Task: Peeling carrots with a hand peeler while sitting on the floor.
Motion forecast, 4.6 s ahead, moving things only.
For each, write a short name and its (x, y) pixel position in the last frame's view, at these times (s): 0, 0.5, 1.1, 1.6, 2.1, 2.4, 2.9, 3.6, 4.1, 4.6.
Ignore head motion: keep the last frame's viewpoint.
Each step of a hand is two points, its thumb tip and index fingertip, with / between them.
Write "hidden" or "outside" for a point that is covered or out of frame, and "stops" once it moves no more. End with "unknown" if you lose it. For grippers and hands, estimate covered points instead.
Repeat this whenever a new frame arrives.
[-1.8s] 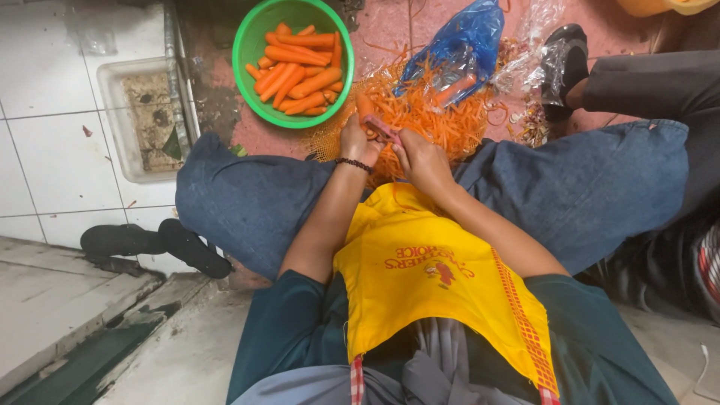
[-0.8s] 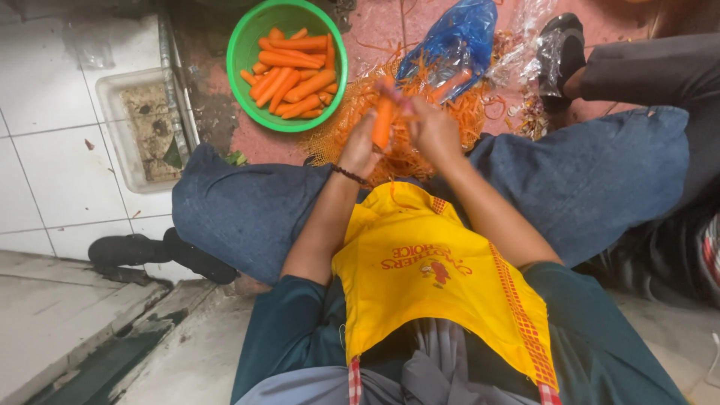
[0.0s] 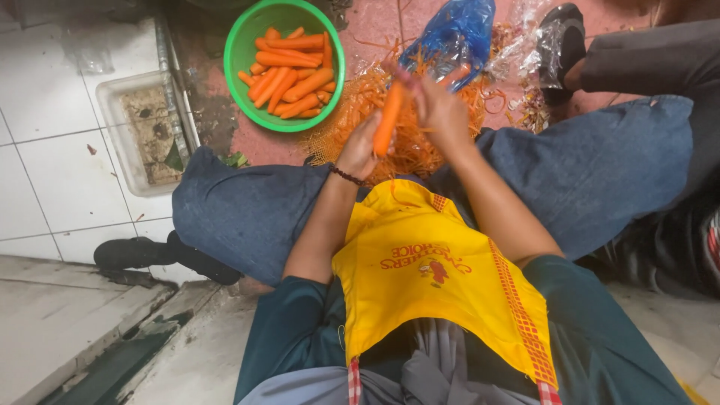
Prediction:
pink hand peeler: (406, 79) (369, 131) (396, 88) (430, 55) (373, 115) (413, 76) (404, 76) (420, 63) (407, 90) (367, 130)
thick orange carrot: (389, 117) (354, 103) (374, 117) (389, 117) (363, 106) (378, 112) (388, 119) (391, 123) (385, 124) (353, 111)
left hand: (372, 113)/(389, 112) (339, 103)/(353, 97) (360, 103)/(372, 88) (375, 112)/(390, 101) (353, 103)/(362, 95) (366, 108)/(381, 96) (376, 113)/(386, 96) (379, 115)/(390, 100) (371, 113)/(381, 98) (339, 106)/(353, 101)
right hand: (415, 93)/(421, 88) (382, 139)/(390, 137) (406, 103)/(410, 102) (434, 78)/(439, 77) (384, 130)/(392, 127) (420, 90)/(427, 91) (415, 92)/(422, 90) (426, 82)/(434, 83) (408, 103)/(415, 102) (380, 140)/(389, 136)

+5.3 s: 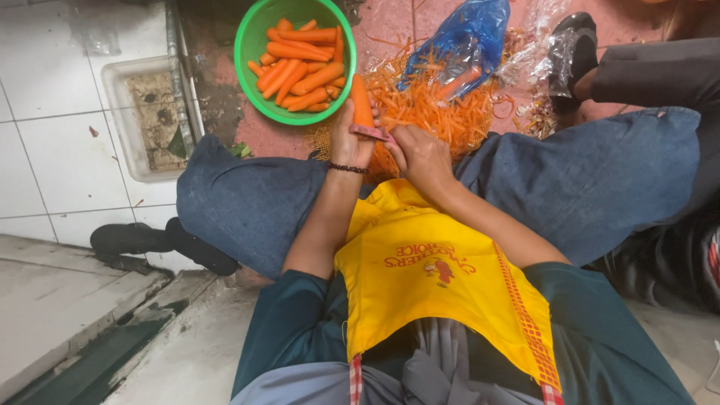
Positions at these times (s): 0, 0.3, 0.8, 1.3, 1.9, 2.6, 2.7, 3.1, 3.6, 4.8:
pink hand peeler: (375, 134) (422, 75) (377, 128) (378, 133) (397, 98) (395, 100) (376, 135) (424, 68) (381, 114) (376, 130)
thick orange carrot: (362, 107) (398, 121) (367, 105) (362, 104) (372, 109) (371, 107) (362, 103) (390, 115) (371, 103) (355, 99)
left hand: (345, 100)/(361, 92) (387, 114)/(399, 95) (355, 103)/(369, 95) (348, 99)/(364, 87) (361, 101)/(378, 91) (361, 99)/(378, 94) (348, 94)/(368, 92) (380, 108)/(392, 93) (360, 99)/(372, 88) (344, 97)/(359, 94)
right hand: (386, 144)/(393, 138) (422, 91)/(428, 91) (392, 137)/(401, 133) (392, 139)/(400, 139) (409, 114)/(415, 113) (411, 115)/(414, 112) (391, 142)/(400, 141) (428, 87)/(437, 86) (393, 129)/(401, 124) (391, 137)/(399, 134)

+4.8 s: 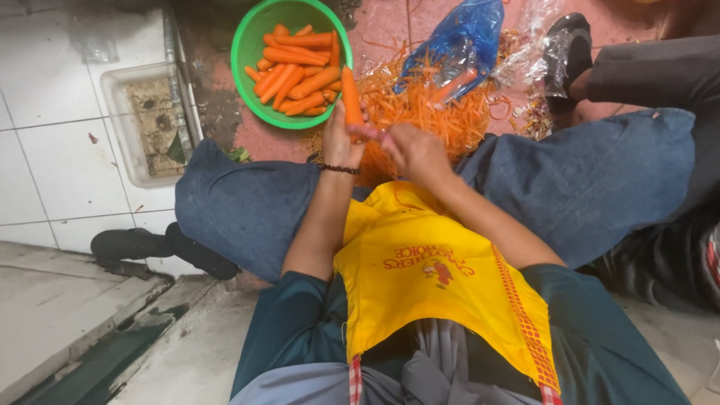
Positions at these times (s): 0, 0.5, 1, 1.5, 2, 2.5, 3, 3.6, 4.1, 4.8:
pink hand peeler: (371, 133) (409, 77) (371, 136) (394, 101) (423, 69) (368, 138) (428, 64) (413, 77) (416, 80) (426, 67)
thick orange carrot: (351, 102) (385, 117) (357, 104) (367, 109) (387, 118) (359, 98) (383, 112) (389, 106) (385, 107) (386, 114)
left hand: (340, 100)/(355, 97) (375, 110)/(385, 96) (342, 102)/(358, 95) (357, 104)/(368, 90) (373, 112)/(387, 100) (346, 97)/(362, 97) (372, 108)/(388, 95) (390, 120)/(387, 98) (390, 117)/(387, 97) (379, 107)/(390, 93)
right hand: (386, 140)/(395, 136) (416, 92)/(427, 93) (382, 147)/(392, 144) (404, 112)/(410, 111) (424, 86)/(434, 90) (382, 146)/(388, 138) (430, 84)/(436, 88) (420, 92)/(426, 94) (422, 94)/(426, 95) (429, 84)/(434, 85)

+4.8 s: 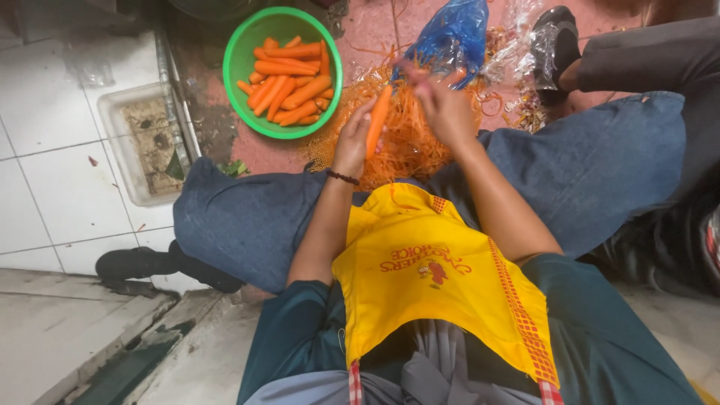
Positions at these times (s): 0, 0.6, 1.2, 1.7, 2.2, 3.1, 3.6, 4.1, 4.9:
pink hand peeler: (413, 73) (416, 72) (416, 79) (425, 46) (429, 46) (445, 68) (446, 62) (453, 63) (353, 129)
thick orange carrot: (378, 121) (303, 108) (281, 96) stops
slender orange carrot: (451, 79) (451, 79) (427, 74) (387, 57) (396, 69) (399, 151) (373, 137) (411, 133) (317, 116)
small clear plastic bag: (447, 66) (447, 66) (414, 63) (385, 62) (397, 73) (398, 135) (383, 137) (392, 173) (353, 181)
left hand: (370, 115)/(380, 101) (295, 113)/(300, 100) (361, 120)/(368, 113) (338, 103)/(335, 98) (299, 67)/(302, 70) (382, 133)/(389, 120) (365, 123)/(380, 128) (408, 149)/(387, 100) (331, 108)/(353, 104)
right hand: (417, 89)/(422, 90) (432, 80)/(433, 79) (434, 97)/(428, 91) (417, 74)/(433, 54) (415, 66)/(417, 63) (424, 95)/(426, 87) (428, 93)/(429, 82) (435, 84)/(449, 87) (364, 140)/(371, 132)

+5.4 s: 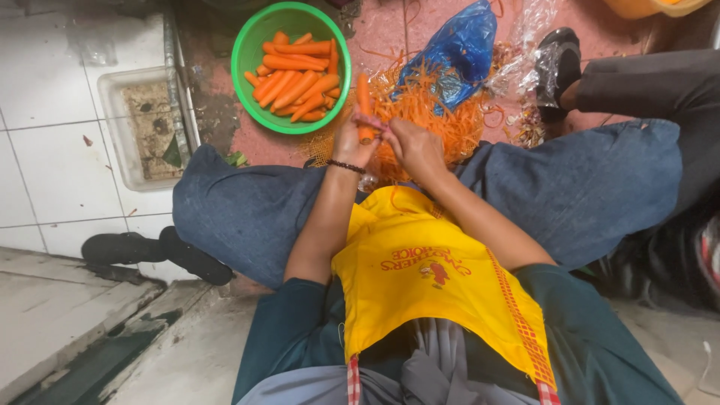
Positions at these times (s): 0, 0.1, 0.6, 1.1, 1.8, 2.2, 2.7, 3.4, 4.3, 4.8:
pink hand peeler: (375, 124) (384, 104) (369, 132) (385, 108) (373, 132) (420, 66) (383, 106) (410, 88) (383, 105) (416, 71)
slender orange carrot: (364, 108) (377, 113) (357, 105) (364, 110) (356, 108) (391, 122) (373, 115) (385, 124) (365, 112) (382, 118)
left hand: (354, 106)/(365, 111) (367, 109)/(379, 114) (344, 104)/(361, 107) (356, 105)/(370, 103) (347, 105)/(361, 94) (379, 117)/(390, 102) (359, 109)/(369, 99) (373, 116)/(385, 107) (356, 106)/(371, 102) (372, 114)/(384, 98)
right hand: (383, 135)/(392, 132) (397, 116)/(402, 113) (381, 143)/(389, 141) (395, 121)/(401, 117) (384, 139)/(389, 138) (423, 85)/(427, 83) (399, 117)/(397, 116) (408, 100)/(412, 99) (400, 116)/(403, 117) (422, 91)/(425, 88)

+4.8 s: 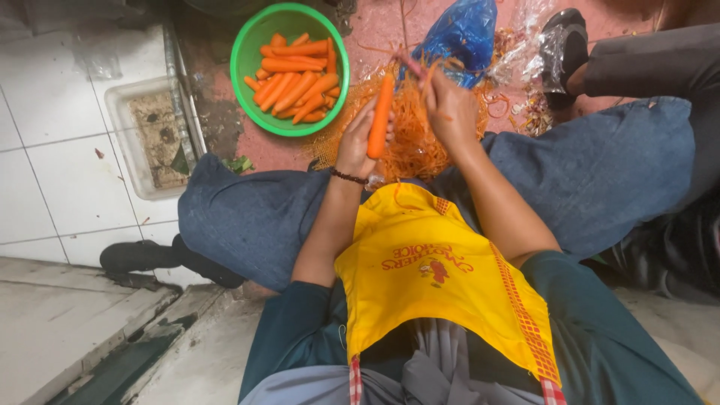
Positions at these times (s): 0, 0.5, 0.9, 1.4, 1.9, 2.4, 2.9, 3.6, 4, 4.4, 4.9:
pink hand peeler: (412, 65) (399, 82) (362, 142) (360, 140) (365, 138) (415, 68) (388, 98) (413, 66) (365, 144) (406, 91) (425, 63)
slender orange carrot: (380, 116) (380, 121) (352, 108) (353, 100) (357, 107) (380, 118) (373, 118) (384, 122) (356, 107) (368, 112) (385, 124)
left hand: (370, 112)/(381, 95) (367, 112)/(378, 95) (338, 104)/(356, 102) (340, 98)/(353, 87) (346, 102)/(358, 94) (365, 109)/(383, 100) (361, 112)/(369, 102) (372, 117)/(384, 101) (343, 103)/(358, 93) (359, 108)/(373, 101) (378, 120)/(387, 103)
right hand: (419, 86)/(422, 82) (404, 100)/(406, 94) (383, 150)/(389, 144) (380, 148)/(387, 140) (384, 143)/(385, 136) (419, 82)/(426, 81) (396, 107)/(401, 106) (416, 88)/(423, 84) (377, 152)/(387, 145) (410, 98)/(416, 98) (431, 80)/(439, 84)

